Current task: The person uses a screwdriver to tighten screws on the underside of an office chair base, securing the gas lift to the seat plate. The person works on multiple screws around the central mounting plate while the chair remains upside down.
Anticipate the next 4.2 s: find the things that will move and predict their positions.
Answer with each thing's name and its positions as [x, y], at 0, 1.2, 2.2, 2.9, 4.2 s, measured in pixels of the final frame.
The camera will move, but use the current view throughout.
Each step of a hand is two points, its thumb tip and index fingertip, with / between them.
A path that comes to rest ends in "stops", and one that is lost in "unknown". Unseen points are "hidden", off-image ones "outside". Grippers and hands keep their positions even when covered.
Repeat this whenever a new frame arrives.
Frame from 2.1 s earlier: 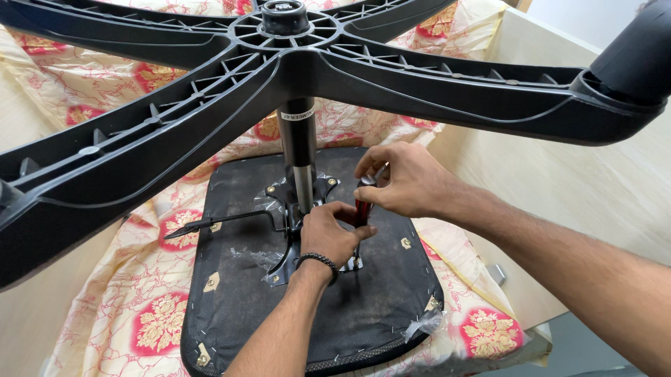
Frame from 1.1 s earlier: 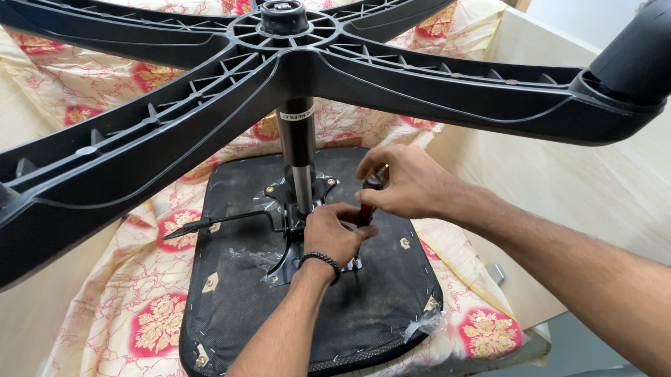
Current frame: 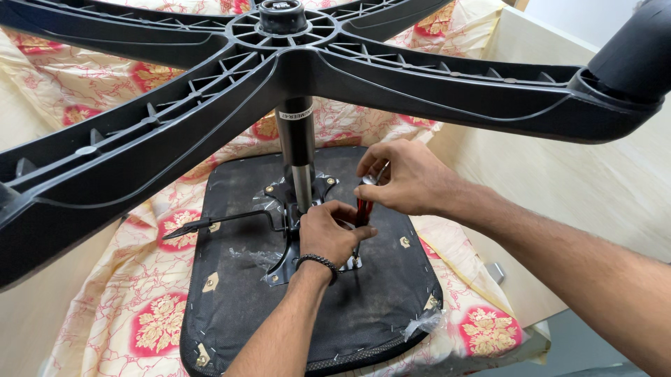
right hand: [366, 194]/[369, 177] [376, 198]/[365, 190] [366, 196]/[368, 179] [374, 198]/[369, 185] [368, 192]/[370, 175]

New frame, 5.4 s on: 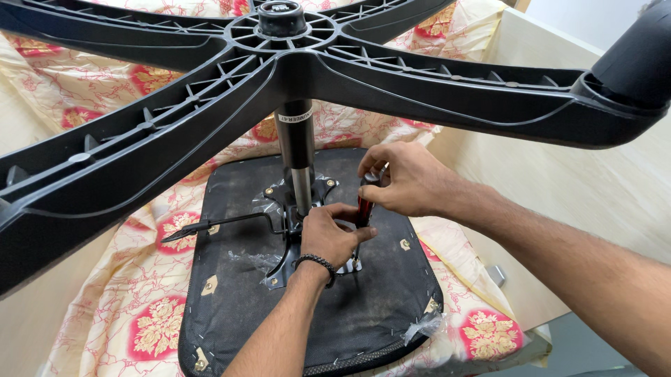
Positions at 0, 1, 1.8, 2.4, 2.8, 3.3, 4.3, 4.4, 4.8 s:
right hand: [367, 194]/[368, 176] [365, 196]/[366, 178] [371, 195]/[363, 180] [367, 201]/[360, 187] [367, 204]/[356, 189] [362, 201]/[359, 179] [366, 203]/[359, 183] [359, 205]/[362, 180] [366, 201]/[367, 175]

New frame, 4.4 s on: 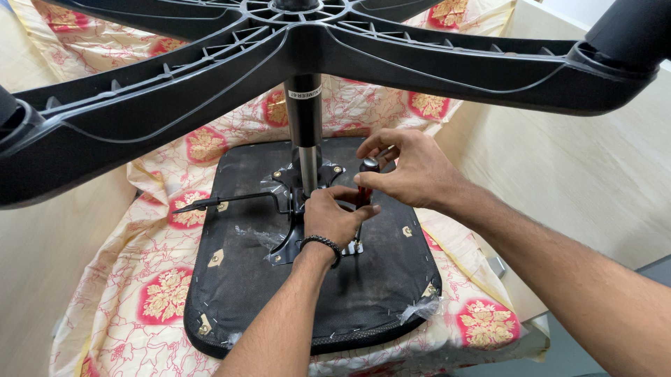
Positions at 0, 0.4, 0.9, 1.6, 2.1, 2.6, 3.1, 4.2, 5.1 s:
right hand: [364, 183]/[368, 160] [371, 180]/[373, 156] [368, 180]/[368, 161] [368, 179]/[371, 159] [377, 177]/[370, 161] [376, 177]/[369, 164] [366, 173]/[363, 156] stops

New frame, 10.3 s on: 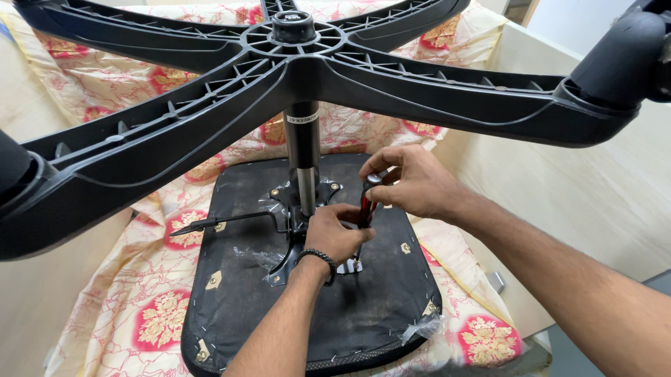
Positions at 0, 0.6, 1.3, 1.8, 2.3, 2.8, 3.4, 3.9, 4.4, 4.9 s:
red and black screwdriver: [365, 217] [366, 217] [366, 217] [365, 218] [367, 218] [370, 220] [394, 215] [407, 221] [407, 223] [413, 223]
small metal screw: [355, 263] [355, 263] [355, 263] [355, 263] [355, 263] hidden hidden [358, 257] [365, 249] [370, 246]
left hand: [373, 233]/[368, 218] [375, 230]/[367, 218] [377, 230]/[367, 218] [376, 231]/[368, 218] [377, 230]/[369, 218] [366, 262]/[360, 237] [358, 264]/[358, 256] [362, 241]/[355, 236] [364, 248]/[367, 244] [367, 249]/[372, 242]
right hand: [371, 197]/[365, 179] [370, 194]/[369, 177] [366, 192]/[374, 173] [371, 198]/[369, 180] [375, 198]/[365, 183] [380, 195]/[375, 173] [422, 183]/[428, 172] [440, 216]/[435, 220] [439, 225]/[434, 231] [444, 230]/[434, 238]

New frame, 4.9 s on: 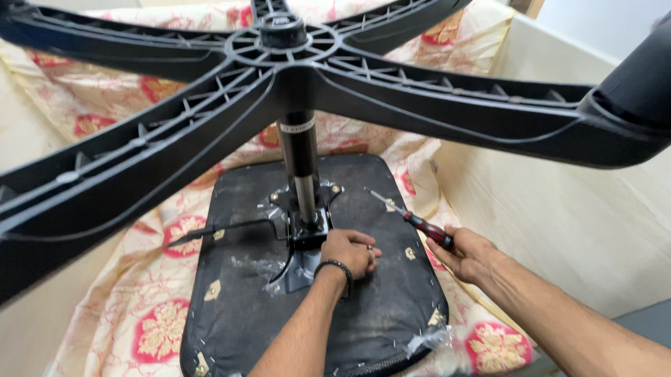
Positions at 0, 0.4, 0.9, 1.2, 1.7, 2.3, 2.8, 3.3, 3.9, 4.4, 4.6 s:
red and black screwdriver: [415, 221] [418, 221] [431, 222] [436, 233] [429, 240] [415, 237] [397, 244] [390, 250] [389, 250] [379, 234] [356, 246]
small metal screw: [370, 249] [372, 254] [379, 248] [392, 254] [410, 248] hidden hidden hidden hidden hidden hidden
left hand: [367, 251]/[372, 244] [371, 263]/[372, 251] [381, 261]/[381, 246] [381, 254]/[387, 249] [412, 256]/[411, 247] [396, 264]/[392, 251] [385, 267]/[378, 257] [383, 269]/[374, 257] [377, 264]/[374, 254] [319, 258]/[316, 245] [284, 271]/[277, 258]
right hand: [447, 228]/[437, 236] [449, 229]/[441, 238] [454, 236]/[446, 241] [456, 258]/[452, 257] [443, 247]/[434, 254] [414, 256]/[415, 255] [391, 273]/[413, 262] [388, 278]/[405, 263] [387, 274]/[405, 265] [387, 248]/[395, 246] [362, 259]/[374, 248]

